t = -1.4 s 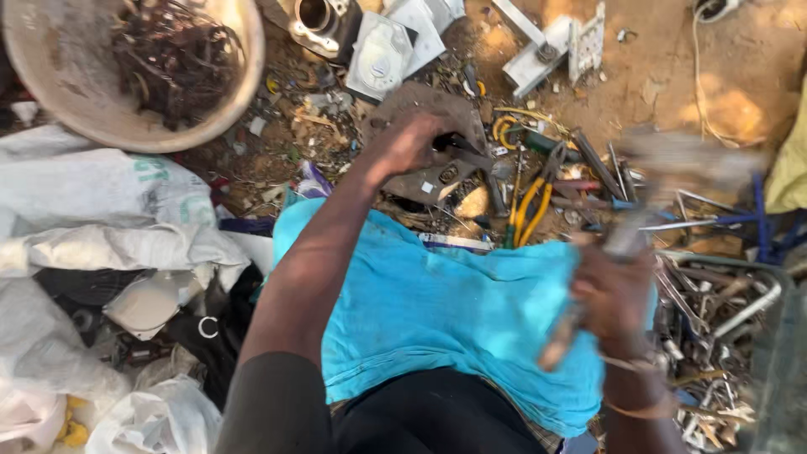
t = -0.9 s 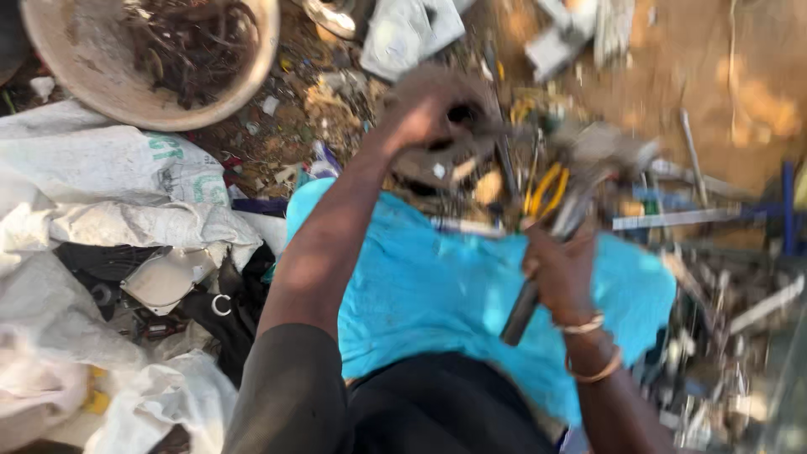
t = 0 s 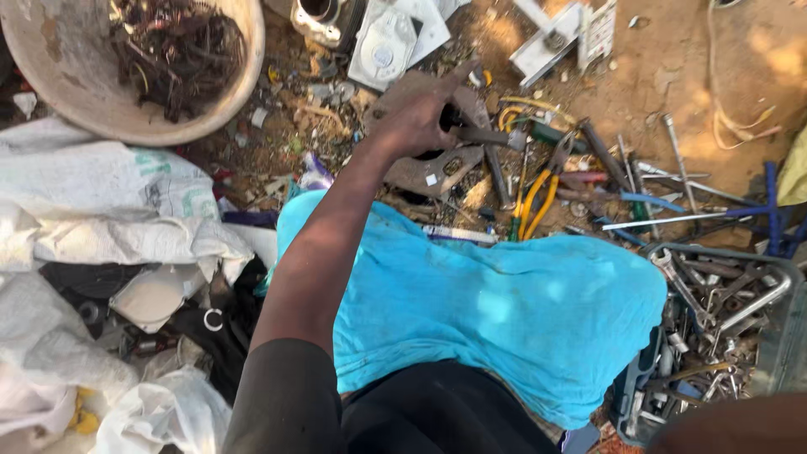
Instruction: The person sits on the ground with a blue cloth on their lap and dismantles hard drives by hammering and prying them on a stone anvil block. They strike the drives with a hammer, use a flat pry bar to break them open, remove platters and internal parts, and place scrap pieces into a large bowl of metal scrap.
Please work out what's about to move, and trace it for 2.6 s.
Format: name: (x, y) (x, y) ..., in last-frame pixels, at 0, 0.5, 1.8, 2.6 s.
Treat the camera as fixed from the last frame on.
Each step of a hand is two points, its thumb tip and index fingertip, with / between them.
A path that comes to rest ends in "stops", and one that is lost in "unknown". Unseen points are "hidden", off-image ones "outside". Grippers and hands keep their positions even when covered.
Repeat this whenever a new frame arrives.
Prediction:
metal hammer: (588, 234) (599, 242) (519, 240) (523, 243)
flat metal pry bar: (484, 136) (469, 135) (463, 150) (450, 121)
hard drive with shiny platter: (430, 170) (431, 167) (426, 161) (407, 160)
left hand: (454, 146)/(472, 61) (430, 145)/(444, 103) (420, 167)/(416, 135) (401, 165)/(363, 130)
right hand: (799, 299)/outside (557, 258)/(572, 260) (494, 254)/(504, 256) (498, 260)/(509, 261)

